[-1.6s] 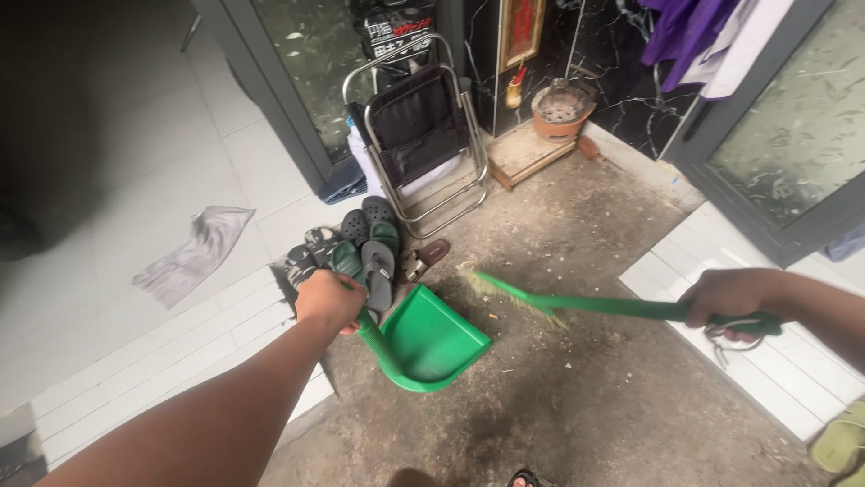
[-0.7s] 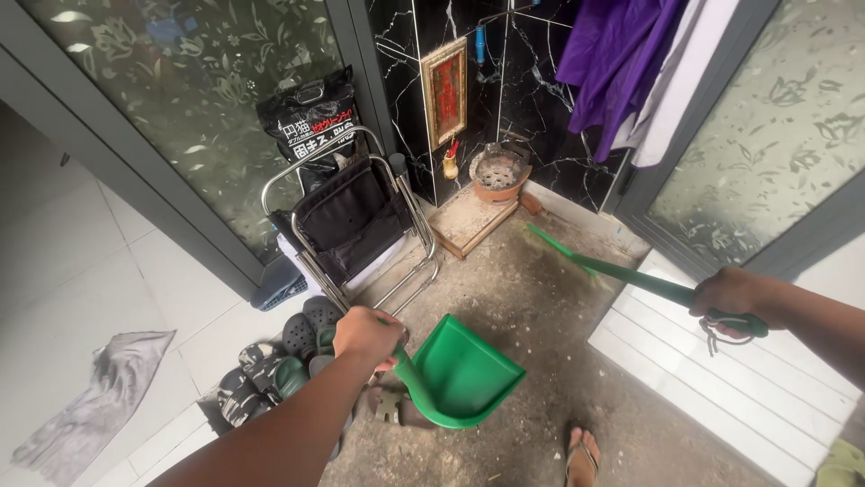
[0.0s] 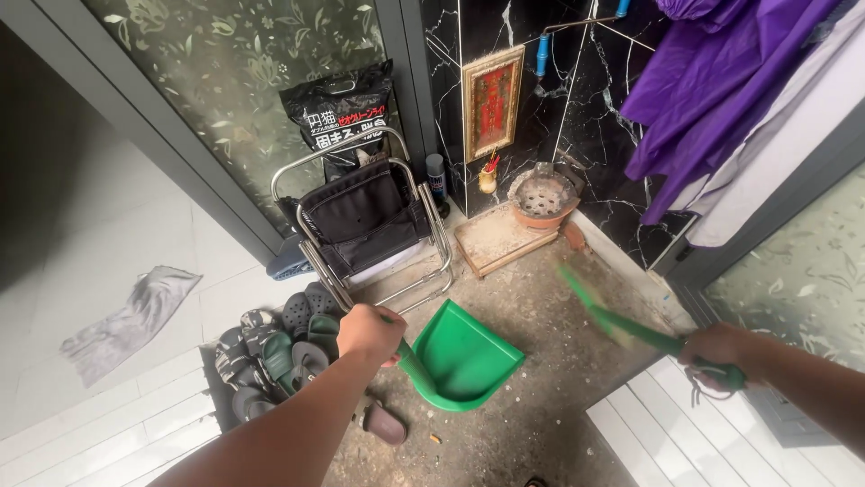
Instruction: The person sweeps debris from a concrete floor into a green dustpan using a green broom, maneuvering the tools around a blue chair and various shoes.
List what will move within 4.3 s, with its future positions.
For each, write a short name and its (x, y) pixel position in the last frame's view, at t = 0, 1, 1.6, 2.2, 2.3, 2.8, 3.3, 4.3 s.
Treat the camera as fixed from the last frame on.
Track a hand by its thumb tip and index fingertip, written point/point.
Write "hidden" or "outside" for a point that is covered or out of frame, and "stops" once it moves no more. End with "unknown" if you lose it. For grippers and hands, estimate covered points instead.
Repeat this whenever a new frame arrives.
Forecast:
green long-handled dustpan: (454, 364) (444, 343) (456, 348) (457, 365) (460, 361) (482, 361) (481, 369) (448, 371)
green broom: (639, 331) (590, 323) (595, 321) (653, 285) (645, 291) (641, 340) (618, 314) (539, 316)
left hand: (396, 324)/(403, 327) (399, 287)/(405, 291) (405, 291)/(412, 294) (404, 298)/(410, 302) (409, 296)/(413, 300) (431, 301)/(437, 302) (431, 300)/(438, 303) (388, 307)/(393, 306)
right hand: (685, 353)/(687, 361) (648, 345)/(647, 346) (649, 353)/(651, 356) (729, 310)/(718, 305) (702, 317)/(702, 320) (735, 366)/(711, 354) (672, 340)/(674, 344) (594, 314)/(599, 318)

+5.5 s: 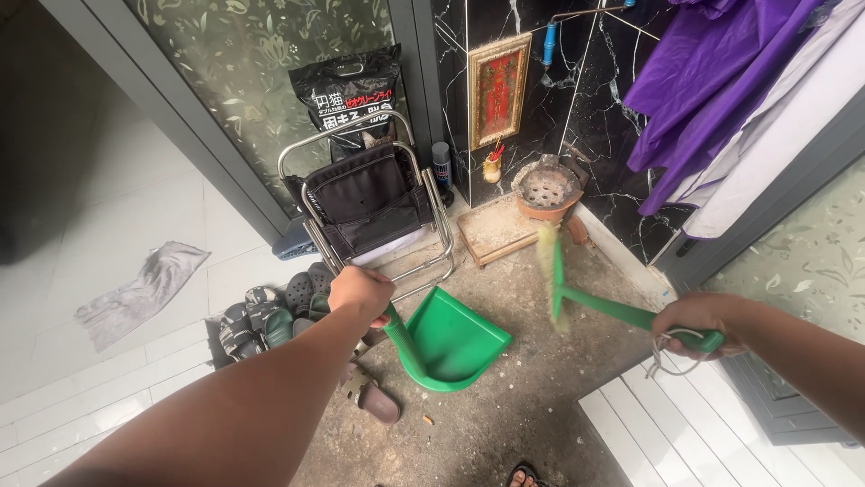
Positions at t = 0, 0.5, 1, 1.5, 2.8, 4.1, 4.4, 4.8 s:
green long-handled dustpan: (443, 348) (443, 345) (414, 350) (378, 375) outside outside outside outside
green broom: (618, 311) (660, 305) (570, 354) (575, 352) (502, 429) outside outside (553, 486)
left hand: (384, 288)/(390, 288) (386, 284)/(392, 284) (360, 289)/(368, 290) (332, 307)/(341, 307) (218, 399)/(230, 402) outside outside (272, 391)/(285, 394)
right hand: (655, 335)/(662, 340) (724, 337)/(732, 347) (616, 387)/(617, 386) (616, 390)/(619, 393) outside/(573, 459) outside outside outside

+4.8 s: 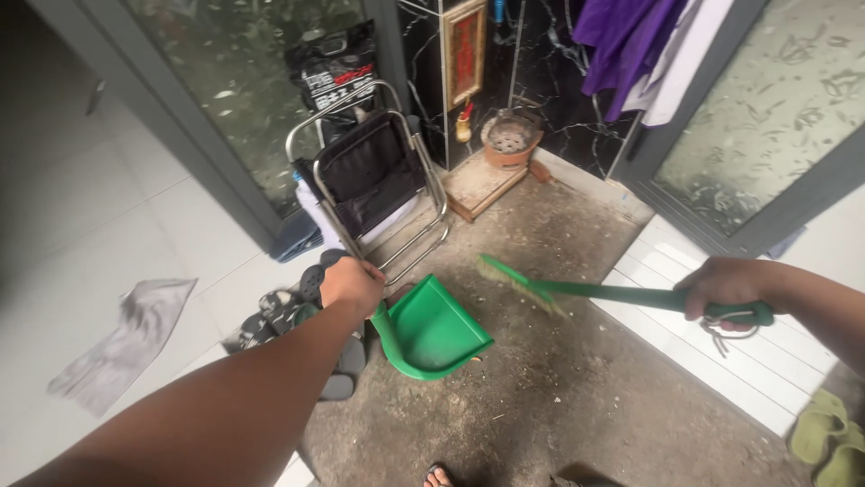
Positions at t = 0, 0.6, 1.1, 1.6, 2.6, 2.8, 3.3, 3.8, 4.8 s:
green long-handled dustpan: (427, 334) (456, 282) (453, 257) (450, 251) (455, 271) stops
green broom: (611, 294) (614, 227) (610, 173) (599, 173) (619, 176) (630, 161) (632, 219) (626, 243) (669, 368)
left hand: (372, 283)/(383, 283) (410, 219)/(418, 221) (418, 199)/(426, 199) (401, 210)/(395, 216) (476, 157)/(457, 150) (521, 138)/(501, 135) (554, 187)/(542, 180) (549, 218)/(542, 212) (590, 264)/(581, 257)
right hand: (691, 317)/(674, 310) (673, 238)/(669, 241) (675, 175)/(662, 181) (655, 181)/(659, 191) (670, 191)/(677, 198) (677, 178)/(671, 181) (676, 231)/(679, 240) (653, 268)/(657, 273) (739, 425)/(725, 404)

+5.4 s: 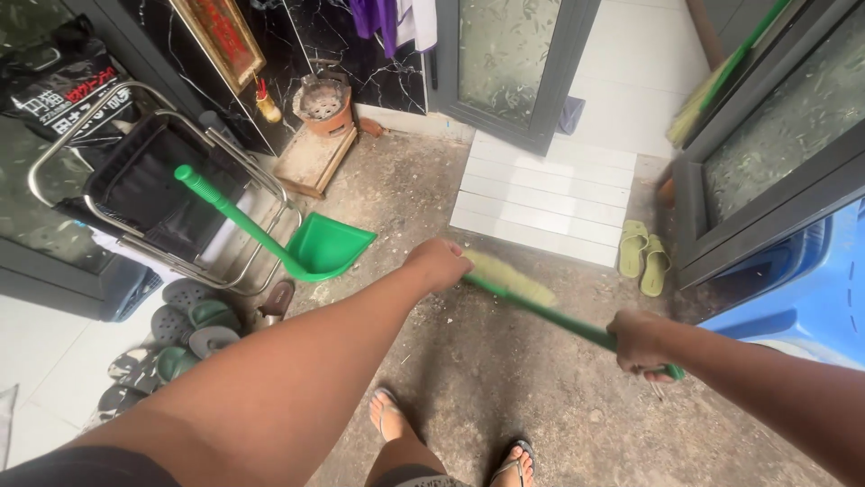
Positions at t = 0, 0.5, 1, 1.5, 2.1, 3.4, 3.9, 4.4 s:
green broom: (565, 322) (589, 313) (598, 400) (624, 369) (648, 409) (767, 420) (777, 420) outside
left hand: (468, 265)/(455, 257) (451, 311)/(437, 301) (464, 346)/(450, 337) (470, 374)/(455, 359) (506, 367)/(493, 358) (709, 313)/(688, 307) (654, 369)/(636, 365) (618, 447)/(600, 441)
right hand: (627, 365)/(612, 347) (658, 363)/(639, 329) (684, 453)/(655, 409) (674, 420)/(672, 406) (751, 476)/(723, 433) outside/(831, 443) outside/(819, 465) outside

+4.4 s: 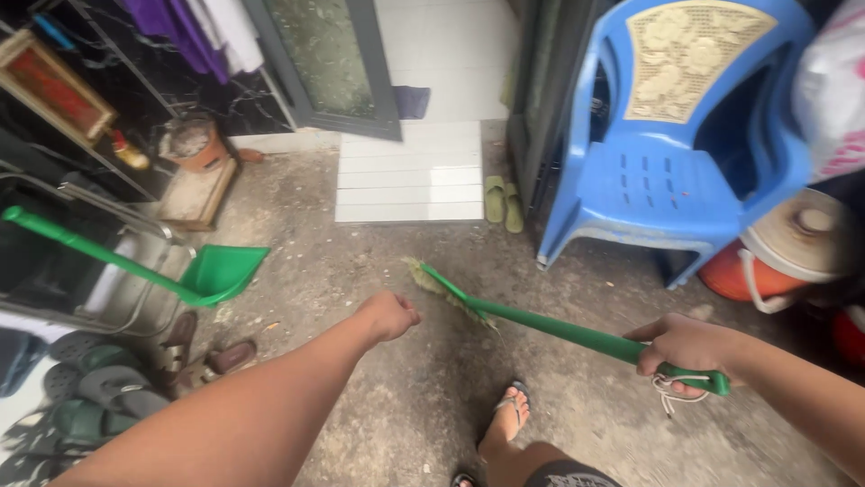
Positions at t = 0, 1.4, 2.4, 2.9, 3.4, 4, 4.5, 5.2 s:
green broom: (557, 327) (692, 320) (718, 364) (808, 368) (856, 422) (835, 447) outside (834, 466)
left hand: (420, 318)/(410, 320) (550, 341)/(536, 344) (570, 345)/(555, 349) (627, 346)/(609, 346) (646, 348)/(627, 346) (692, 353)/(668, 349) (667, 351)/(644, 344) (674, 372)/(651, 371)
right hand: (647, 375)/(622, 346) (755, 362)/(745, 357) (813, 404)/(782, 384) outside outside outside outside outside

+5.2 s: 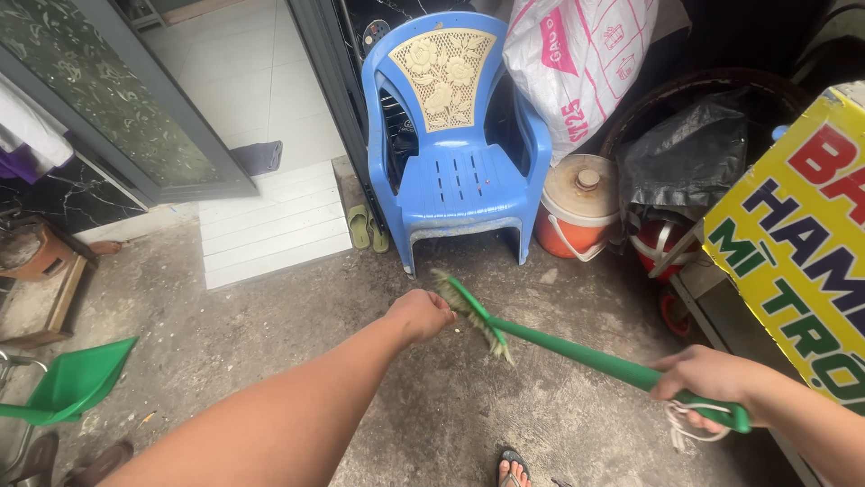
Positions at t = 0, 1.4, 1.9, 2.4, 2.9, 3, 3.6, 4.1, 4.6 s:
green broom: (578, 353) outside outside outside outside outside (527, 416) (500, 334) (404, 352)
left hand: (454, 318)/(443, 323) (475, 467)/(465, 460) outside outside outside outside (360, 413)/(352, 399) (317, 376)/(307, 368) (299, 372)/(284, 369)
right hand: (663, 401)/(643, 377) outside outside outside outside outside (556, 431)/(557, 439) (551, 350)/(562, 359) (430, 348)/(438, 350)

